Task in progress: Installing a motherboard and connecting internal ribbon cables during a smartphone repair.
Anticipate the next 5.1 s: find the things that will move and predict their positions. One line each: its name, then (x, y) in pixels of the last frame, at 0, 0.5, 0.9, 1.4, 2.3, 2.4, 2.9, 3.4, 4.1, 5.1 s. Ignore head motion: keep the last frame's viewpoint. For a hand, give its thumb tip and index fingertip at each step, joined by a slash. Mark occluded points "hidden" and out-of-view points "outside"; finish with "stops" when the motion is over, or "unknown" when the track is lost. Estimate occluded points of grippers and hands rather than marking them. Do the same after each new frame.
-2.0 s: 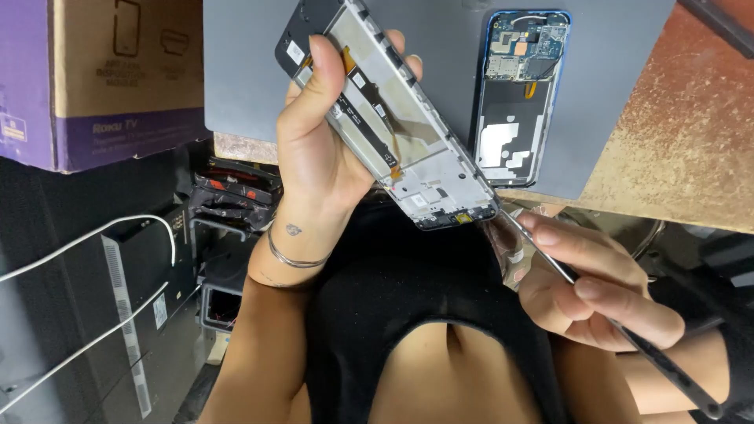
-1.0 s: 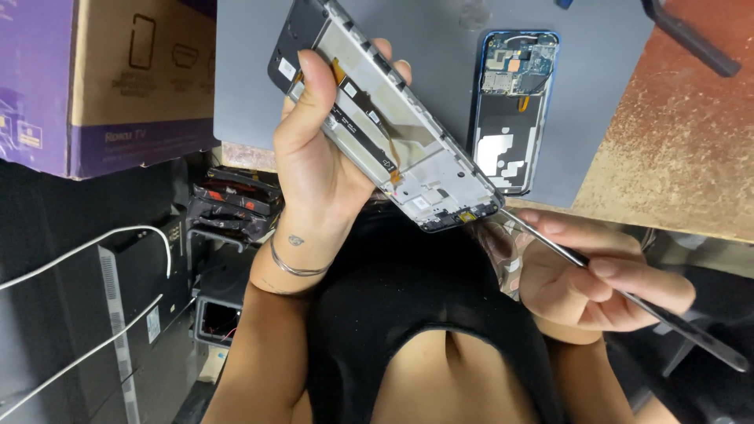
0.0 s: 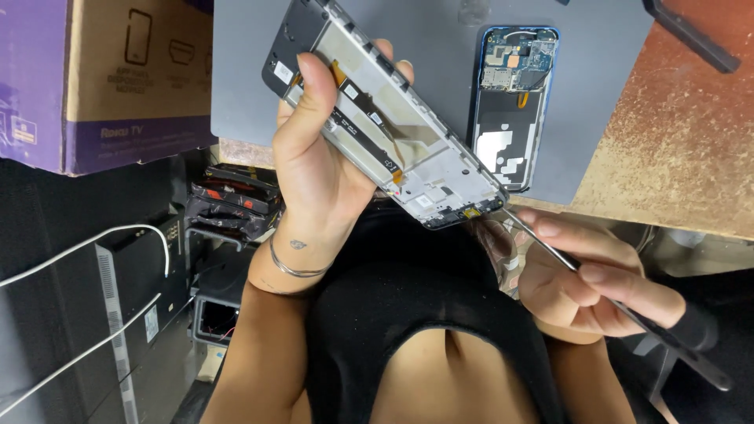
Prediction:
black phone screen assembly: (382, 114) (383, 116) (381, 117) (407, 116) (428, 132) (424, 133) (438, 154) (447, 139) (480, 168) (528, 190)
metal tweezers: (616, 299) (629, 283) (625, 281) (631, 244) (642, 181) (670, 199) (670, 229) (659, 239) (625, 251) (662, 250)
left hand: (309, 64)/(355, 51) (314, 59)/(366, 47) (312, 62)/(364, 46) (318, 53)/(380, 31) (419, 194)/(402, 56) (412, 203)/(398, 51) (412, 226)/(402, 40) (427, 169)/(455, 114) (455, 157)/(466, 114) (497, 190)/(503, 167)
right hand: (589, 297)/(596, 276) (598, 282)/(621, 268) (592, 282)/(612, 262) (530, 216)/(527, 243) (622, 197)/(587, 225) (663, 216)/(612, 234) (555, 238)/(620, 228) (521, 252)/(610, 236) (520, 214)/(562, 251) (591, 197)/(595, 235)

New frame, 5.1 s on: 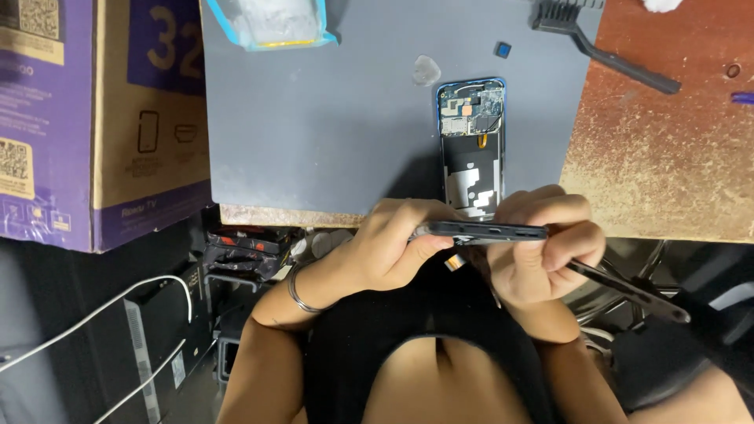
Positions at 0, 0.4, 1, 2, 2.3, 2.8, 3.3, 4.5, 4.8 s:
black phone screen assembly: (481, 231) (489, 249) (475, 273) (489, 330) (444, 302) (424, 223) (403, 204) stops
metal tweezers: (601, 277) (654, 257) (600, 347) outside (648, 393) (606, 318) (499, 278) (511, 290) (500, 308)
left hand: (453, 234)/(458, 212) (442, 255)/(454, 230) (412, 269)/(439, 252) (440, 335)/(434, 297) (454, 307)/(466, 280) (416, 242)/(433, 209) (410, 225)/(431, 197) (420, 224)/(429, 196) (414, 227)/(432, 200)
right hand: (534, 234)/(547, 265) (553, 247)/(583, 265) (517, 276)/(589, 332) (562, 359)/(618, 403) (503, 340)/(571, 369) (634, 377)/(570, 287) (472, 275)/(480, 267) (485, 271)/(494, 262) (473, 278)/(480, 277)

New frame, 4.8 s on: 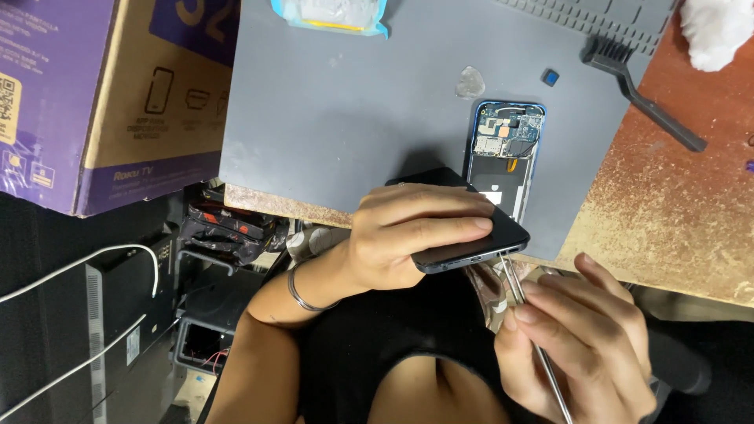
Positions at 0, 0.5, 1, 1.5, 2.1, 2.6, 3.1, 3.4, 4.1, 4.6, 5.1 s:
black phone screen assembly: (457, 224) (457, 223) (446, 230) (428, 230) (482, 243) (534, 235) (481, 235) (470, 238) (450, 241) (446, 239) (477, 259)
metal tweezers: (538, 347) (552, 355) (514, 305) (560, 285) (658, 309) (688, 323) (635, 319) (620, 306) (557, 278) (549, 264) (573, 279)
left hand: (466, 250)/(485, 225) (470, 251)/(486, 225) (445, 246)/(463, 213) (374, 216)/(384, 190) (390, 240)/(396, 217) (452, 219)/(461, 196) (382, 218)/(391, 144) (261, 259)/(156, 214) (412, 270)/(427, 230) (433, 295)/(451, 199) (471, 262)/(514, 230)
right hand: (511, 310)/(521, 312) (521, 320)/(535, 307) (487, 307)/(506, 325) (485, 279)/(535, 279) (588, 281)/(632, 304) (601, 291)/(657, 325) (552, 279)/(611, 314) (543, 278)/(585, 311) (457, 269)/(538, 295) (463, 280)/(529, 281) (495, 281)/(558, 284)

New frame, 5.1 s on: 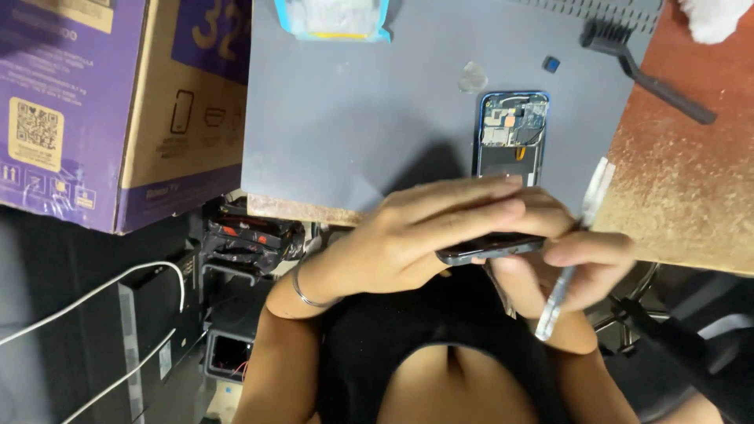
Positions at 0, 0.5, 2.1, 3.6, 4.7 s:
black phone screen assembly: (483, 239) (478, 205) outside outside hidden
metal tweezers: (575, 250) (678, 294) hidden (599, 116) (599, 116)
black cleaning brush: (646, 80) (646, 80) outside outside outside
left hand: (478, 242)/(516, 208) (509, 239)/(539, 222) (751, 37)/outside outside unknown
right hand: (503, 259)/(563, 257) (696, 329)/(621, 283) outside outside outside

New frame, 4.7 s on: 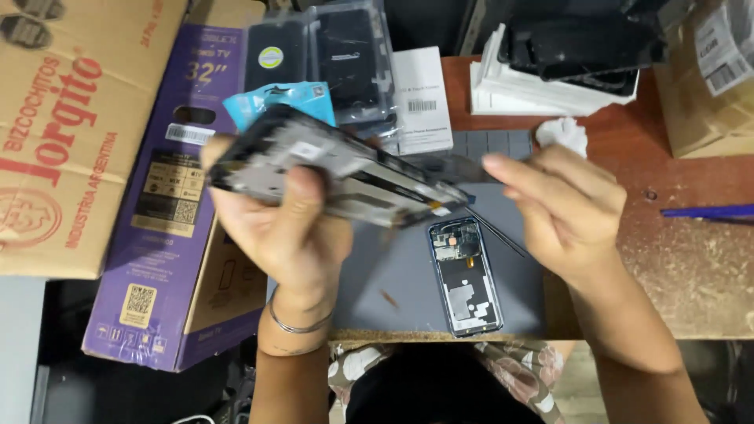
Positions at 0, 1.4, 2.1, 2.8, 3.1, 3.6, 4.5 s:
black phone screen assembly: (342, 171) (328, 145) (425, 179) (414, 205) (417, 205) (447, 201) (482, 235)
black cleaning brush: (501, 172) (623, 141) (505, 216) (594, 209) (600, 236) stops
left hand: (302, 182)/(263, 162) (274, 127)/(245, 98) (361, 166)/(424, 74) (325, 124)/(441, 92) (325, 136)/(443, 93) (383, 190)/(462, 111) (471, 239)/(478, 203)
right hand: (511, 171)/(502, 166) (603, 157)/(627, 152) (510, 217)/(474, 215) (594, 220)/(597, 199) (519, 245)/(554, 206) (445, 272)/(457, 250) (508, 283)/(513, 239)

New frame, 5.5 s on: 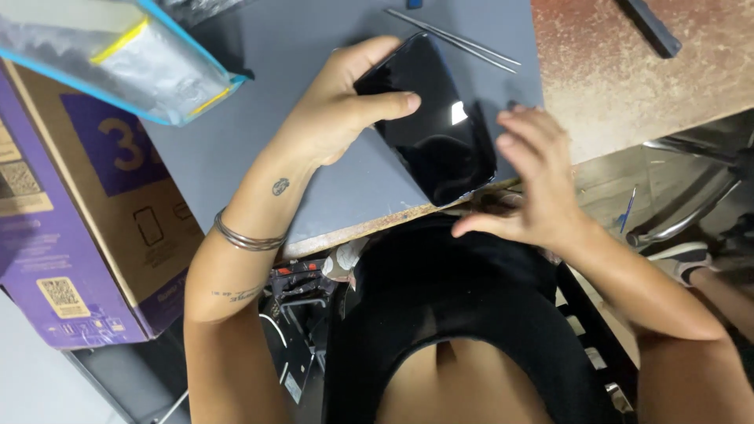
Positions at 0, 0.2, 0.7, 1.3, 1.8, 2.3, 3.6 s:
metal tweezers: (454, 40) (454, 40) (454, 40) (454, 40) (454, 40) (454, 40) (417, 30)
left hand: (420, 102)/(428, 63) (425, 103)/(431, 64) (433, 103)/(452, 23) (430, 95)/(430, 26) (425, 98)/(410, 35) (410, 101)/(400, 37) (131, 181)/(133, 152)
right hand: (452, 232)/(502, 134) (449, 215)/(494, 132) (451, 212)/(480, 141) (449, 210)/(480, 150) (445, 209)/(470, 150) (445, 211)/(462, 155) (444, 36)/(448, 25)

